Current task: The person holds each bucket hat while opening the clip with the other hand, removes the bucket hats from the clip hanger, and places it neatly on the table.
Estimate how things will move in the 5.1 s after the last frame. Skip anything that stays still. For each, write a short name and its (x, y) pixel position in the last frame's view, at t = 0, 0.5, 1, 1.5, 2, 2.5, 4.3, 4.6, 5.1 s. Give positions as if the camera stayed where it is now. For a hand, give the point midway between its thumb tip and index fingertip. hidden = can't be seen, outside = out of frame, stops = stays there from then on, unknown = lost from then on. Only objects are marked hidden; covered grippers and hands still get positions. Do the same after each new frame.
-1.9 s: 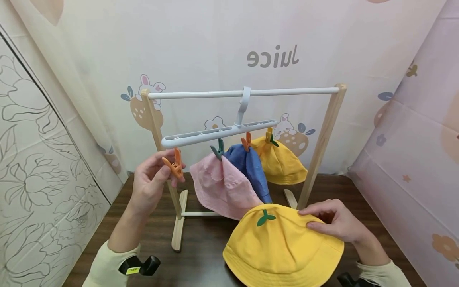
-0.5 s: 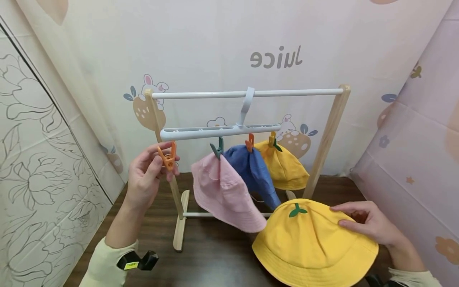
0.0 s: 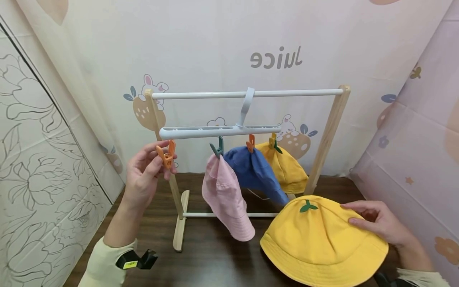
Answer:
yellow bucket hat with green sprout: (323, 239) (329, 236) (334, 230) (335, 229) (336, 231) (338, 234) (344, 240) stops
pale blue clip hanger with colored clips: (227, 131) (225, 130) (225, 131) (224, 132) (224, 131) (224, 132) (225, 130) (225, 129) (235, 138)
left hand: (172, 150) (170, 151) (170, 155) (170, 155) (169, 154) (168, 156) (161, 150) (162, 152) (166, 154)
right hand: (354, 216) (360, 213) (365, 207) (366, 206) (366, 207) (367, 209) (369, 220) stops

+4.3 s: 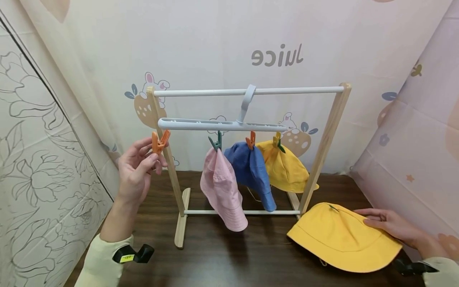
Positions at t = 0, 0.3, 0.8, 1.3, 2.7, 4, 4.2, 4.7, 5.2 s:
pale blue clip hanger with colored clips: (227, 126) (227, 125) (237, 134) stops
left hand: (163, 148) (164, 150) (167, 152) (163, 150) (167, 153) (177, 157) (178, 157) (185, 161) (190, 162)
right hand: (369, 218) (368, 217) (369, 216) (367, 209) (370, 191) (352, 184) (348, 186) (338, 186) (326, 186)

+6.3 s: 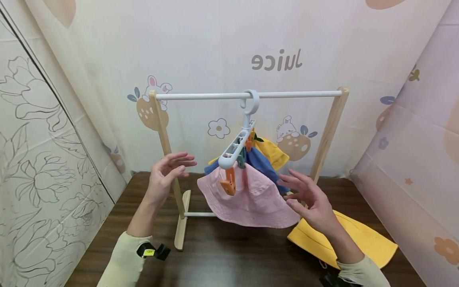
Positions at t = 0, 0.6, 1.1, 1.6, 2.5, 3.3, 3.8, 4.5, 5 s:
pink bucket hat: (246, 197) (246, 197) (244, 197) (243, 197) (240, 196) (236, 195) (234, 195) (230, 196) (228, 195)
pale blue clip hanger with colored clips: (240, 141) (240, 141) (240, 141) (238, 140) (237, 139) (234, 136) (234, 135) (231, 134) (231, 133)
left hand: (192, 162) (195, 162) (198, 163) (199, 165) (201, 167) (205, 167) (209, 164) (216, 161) (219, 156)
right hand: (295, 187) (287, 189) (282, 193) (278, 199) (273, 199) (264, 201) (260, 203) (252, 205) (246, 208)

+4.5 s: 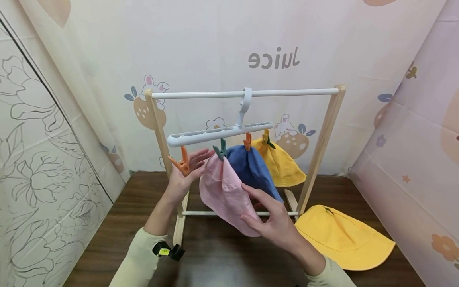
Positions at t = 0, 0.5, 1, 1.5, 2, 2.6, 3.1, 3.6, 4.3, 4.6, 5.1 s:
left hand: (213, 160) (216, 155) (217, 148) (225, 144) stops
right hand: (249, 204) (244, 206) (243, 206) (243, 205) (248, 200) (246, 201) (245, 200) (241, 196) stops

